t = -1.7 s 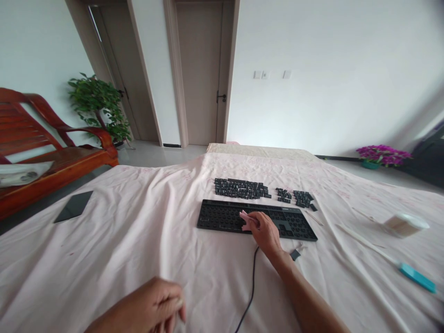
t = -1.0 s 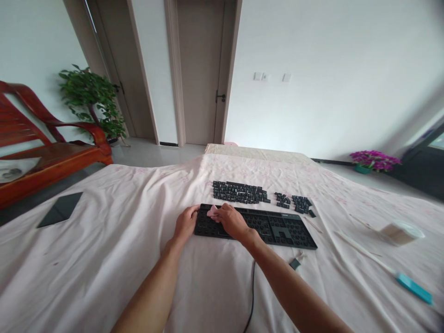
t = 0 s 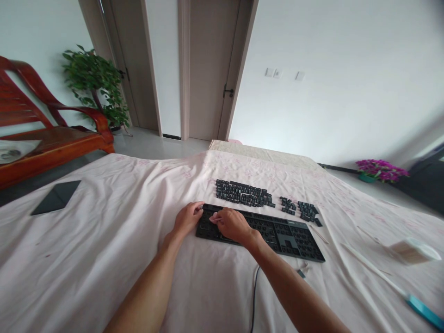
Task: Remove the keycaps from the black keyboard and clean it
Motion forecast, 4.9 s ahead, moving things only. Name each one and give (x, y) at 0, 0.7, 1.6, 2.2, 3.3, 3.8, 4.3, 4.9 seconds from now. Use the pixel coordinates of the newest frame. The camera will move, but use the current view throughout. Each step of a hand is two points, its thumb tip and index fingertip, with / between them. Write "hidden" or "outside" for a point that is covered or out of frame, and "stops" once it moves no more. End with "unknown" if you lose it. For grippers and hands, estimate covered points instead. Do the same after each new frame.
pink cleaning cloth: (214, 218) (207, 223) (221, 230) (243, 217) (276, 227) (343, 247) (403, 297) (412, 301)
black keyboard: (257, 231) (257, 232) (257, 232) (255, 231) (251, 232) (247, 233) stops
black wire keycap puller: (300, 274) (300, 274) (300, 274) (300, 274) (300, 274) (300, 274) (300, 274) (311, 285)
right hand: (221, 222)/(213, 220) (207, 224)/(206, 225) (219, 233)/(219, 234) (245, 219)/(242, 218) (281, 221)/(280, 221) (344, 241)/(344, 249) (417, 283)/(423, 284) (318, 290)/(307, 286)

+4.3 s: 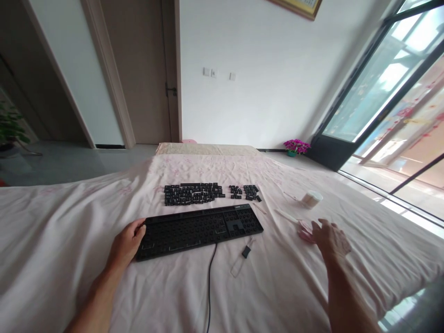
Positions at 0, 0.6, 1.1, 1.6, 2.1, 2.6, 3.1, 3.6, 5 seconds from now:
black keyboard: (200, 230) (202, 227) (208, 225) (210, 224) (212, 224) (214, 224) (214, 224) (213, 223) (209, 225)
black wire keycap puller: (244, 254) (248, 255) (278, 211) (282, 215) stops
left hand: (143, 226)/(145, 220) (145, 222)/(146, 217) (150, 219)/(151, 214) (152, 219)/(156, 212) stops
right hand: (310, 220)/(314, 219) (256, 256)/(248, 256) (279, 214)/(276, 212) (255, 211)/(255, 206) (257, 211)/(257, 207) (179, 206)/(176, 207) (166, 201)/(167, 202) (167, 200)/(167, 203) (228, 186)/(227, 187)

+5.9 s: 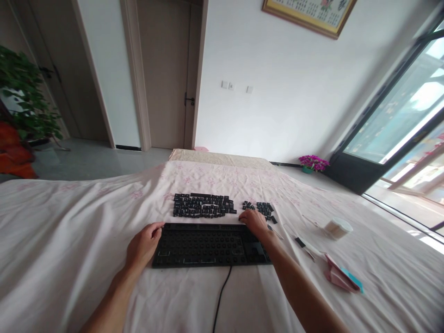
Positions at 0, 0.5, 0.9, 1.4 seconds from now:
right hand: (243, 220)/(240, 218) (246, 219)/(243, 220) (246, 226)/(242, 226) (245, 227)/(243, 230)

